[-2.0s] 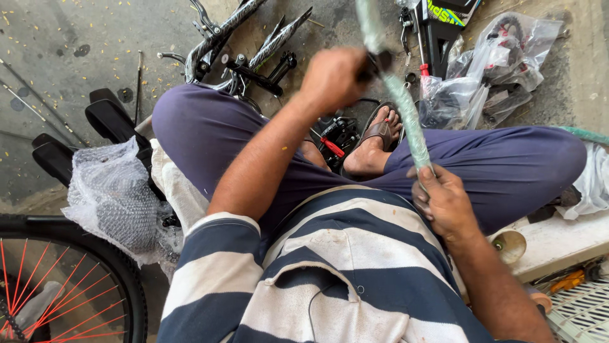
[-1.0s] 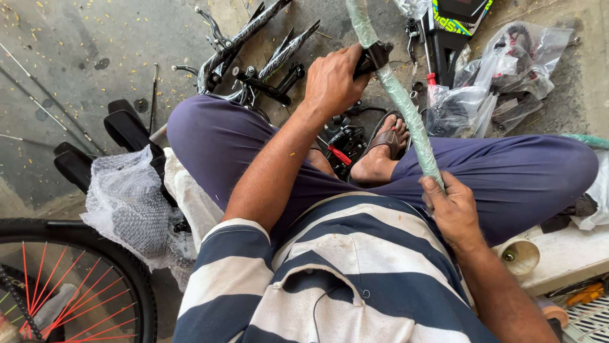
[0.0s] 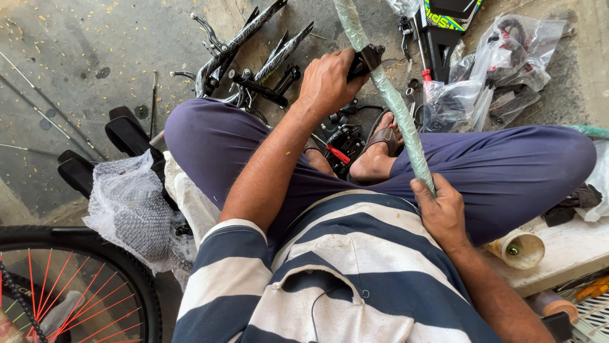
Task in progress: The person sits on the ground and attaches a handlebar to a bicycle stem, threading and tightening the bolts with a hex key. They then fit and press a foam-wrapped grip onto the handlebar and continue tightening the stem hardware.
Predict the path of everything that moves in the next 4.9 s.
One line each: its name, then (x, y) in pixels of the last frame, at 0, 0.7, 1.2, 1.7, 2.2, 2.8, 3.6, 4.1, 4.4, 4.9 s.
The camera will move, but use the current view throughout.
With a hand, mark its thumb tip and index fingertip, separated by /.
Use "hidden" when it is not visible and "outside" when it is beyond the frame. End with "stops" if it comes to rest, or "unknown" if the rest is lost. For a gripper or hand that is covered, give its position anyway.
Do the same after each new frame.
wrapped handlebar with black stem: (375, 67) (373, 66) (373, 65) (373, 66) (374, 65) (335, 54) (299, 38) (257, 45) (236, 38) (227, 28)
left hand: (368, 77)/(351, 63) (369, 75)/(347, 67) (370, 77)/(347, 67) (368, 77)/(349, 62) (362, 71)/(382, 40) (343, 66)/(337, 36) (295, 41)/(292, 19) (256, 44)/(253, 31) (226, 38)/(225, 25) (211, 29)/(221, 33)
right hand: (413, 181)/(417, 185) (411, 179)/(416, 187) (408, 178)/(417, 181) (410, 177)/(417, 180) (436, 181)/(420, 183) (355, 55)/(352, 61) unknown

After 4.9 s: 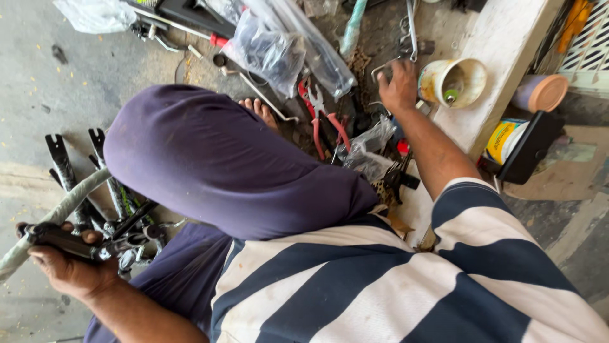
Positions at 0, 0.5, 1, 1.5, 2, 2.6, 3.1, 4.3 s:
wrapped handlebar with black stem: (43, 231) (35, 229) (35, 230) (37, 227) (56, 173) (49, 179) (54, 178) (46, 181)
bent silver socket wrench: (388, 66) (385, 65) (388, 64) (389, 51) (273, 69) outside (87, 125) (72, 141)
straight steel spanner: (412, 29) (399, 25) (376, 60) (366, 72) hidden hidden hidden hidden
left hand: (32, 256)/(47, 235) (27, 251)/(24, 230) (28, 252)/(25, 232) (30, 246)/(29, 225) (68, 189)/(63, 173) (53, 190)/(39, 164) (55, 188)/(40, 164) (53, 188)/(32, 168)
right hand: (378, 71)/(387, 63) (376, 54)/(383, 52) (398, 27)/(402, 19) (384, 47)/(381, 36) outside (69, 164)/(62, 145) (88, 153)/(95, 139) (63, 172)/(71, 162)

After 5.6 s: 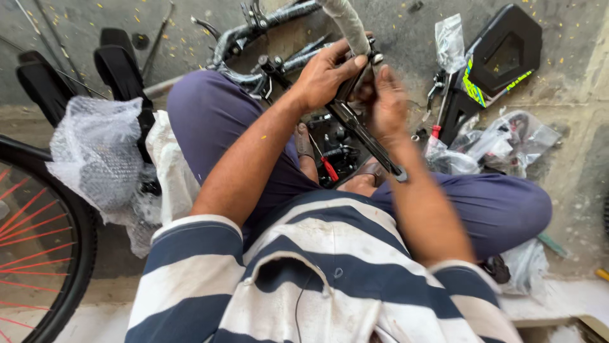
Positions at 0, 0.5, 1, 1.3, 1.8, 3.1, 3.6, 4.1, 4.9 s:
bent silver socket wrench: (381, 81) (456, 41) (415, 75) (380, 85) (442, 54) (459, 43) (393, 87) (459, 43) (383, 93)
right hand: (363, 68)/(365, 80) (382, 78)/(400, 76) (384, 79)/(392, 77) (373, 68)/(370, 76) (372, 74)/(385, 72) (383, 81)/(403, 77) (378, 78)/(382, 76) (387, 79)/(403, 80) (370, 83)/(375, 90)

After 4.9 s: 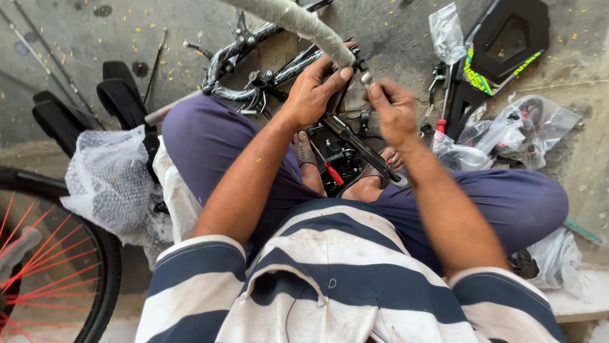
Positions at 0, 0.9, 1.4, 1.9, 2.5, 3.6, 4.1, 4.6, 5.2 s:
wrapped handlebar with black stem: (349, 60) (352, 64) (352, 63) (351, 61) (422, 68) (406, 43) (397, 60) (406, 62) (381, 70)
bent silver socket wrench: (379, 95) (453, 43) (387, 96) (371, 91) hidden (401, 129) stops
left hand: (351, 72)/(354, 43) (353, 76)/(356, 49) (352, 75)/(355, 48) (349, 70)/(355, 49) (416, 91)/(415, 38) unknown
right hand: (361, 90)/(368, 96) (376, 86)/(392, 82) (371, 88)/(373, 93) (371, 76)/(364, 87) (502, 88)/(491, 88) (461, 123)/(480, 124) (457, 130)/(475, 131) (461, 130)/(475, 129) (431, 163)/(453, 161)

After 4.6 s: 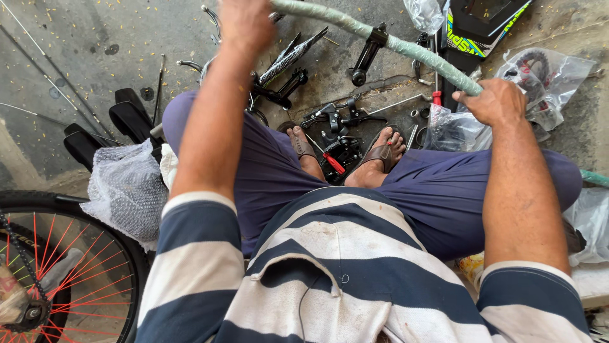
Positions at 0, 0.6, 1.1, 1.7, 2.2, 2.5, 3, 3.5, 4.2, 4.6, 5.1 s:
wrapped handlebar with black stem: (379, 37) (355, 49) (331, 10) (294, 73) (296, 60) (297, 54) (318, 72) (321, 80) (320, 84) (311, 95) (302, 112)
left hand: (263, 13)/(267, 10) (366, 63)/(347, 58) outside/(343, 5) (327, 98)/(323, 85) (324, 81)/(320, 69) (319, 74)/(304, 50) (330, 96)/(324, 67) (334, 103)/(327, 74) (329, 112)/(321, 80) (293, 101)/(280, 78) (284, 120)/(280, 101)
right hand: (453, 96)/(469, 93) (421, 131)/(446, 127) (384, 179)/(392, 161) (433, 139)/(438, 135) (386, 128)/(394, 119) (347, 81)/(352, 71) (330, 72)/(330, 62) (335, 82)/(333, 70) (333, 86)/(335, 76) (332, 100)/(335, 88) (321, 123)/(328, 109)

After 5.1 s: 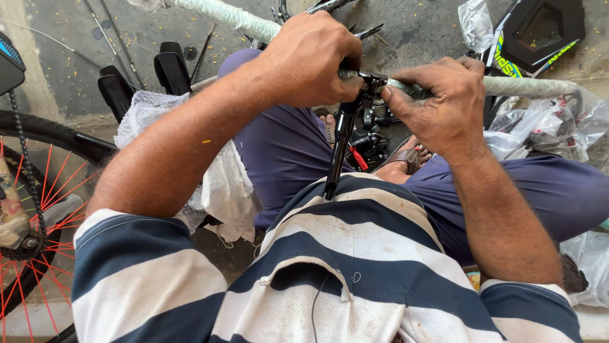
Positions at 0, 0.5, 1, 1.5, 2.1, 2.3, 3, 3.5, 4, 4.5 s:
wrapped handlebar with black stem: (372, 82) (372, 84) (378, 77) (398, 56) (419, 35) (428, 36) (431, 37) (428, 40) (391, 49) (371, 62)
bent silver socket wrench: hidden hidden hidden (434, 115) (462, 105) (508, 53) (517, 73) (529, 62) (485, 47) (435, 46)
left hand: (354, 86)/(352, 68) (358, 87)/(344, 71) (384, 101)/(376, 61) unknown
right hand: (388, 96)/(397, 85) (381, 95)/(395, 84) (401, 87)/(400, 81) (419, 114)/(417, 112) (453, 115)/(455, 109) (494, 95)/(501, 75) (485, 84)/(502, 56) (493, 88)/(519, 65) (438, 79)/(449, 76) (396, 79)/(416, 69)

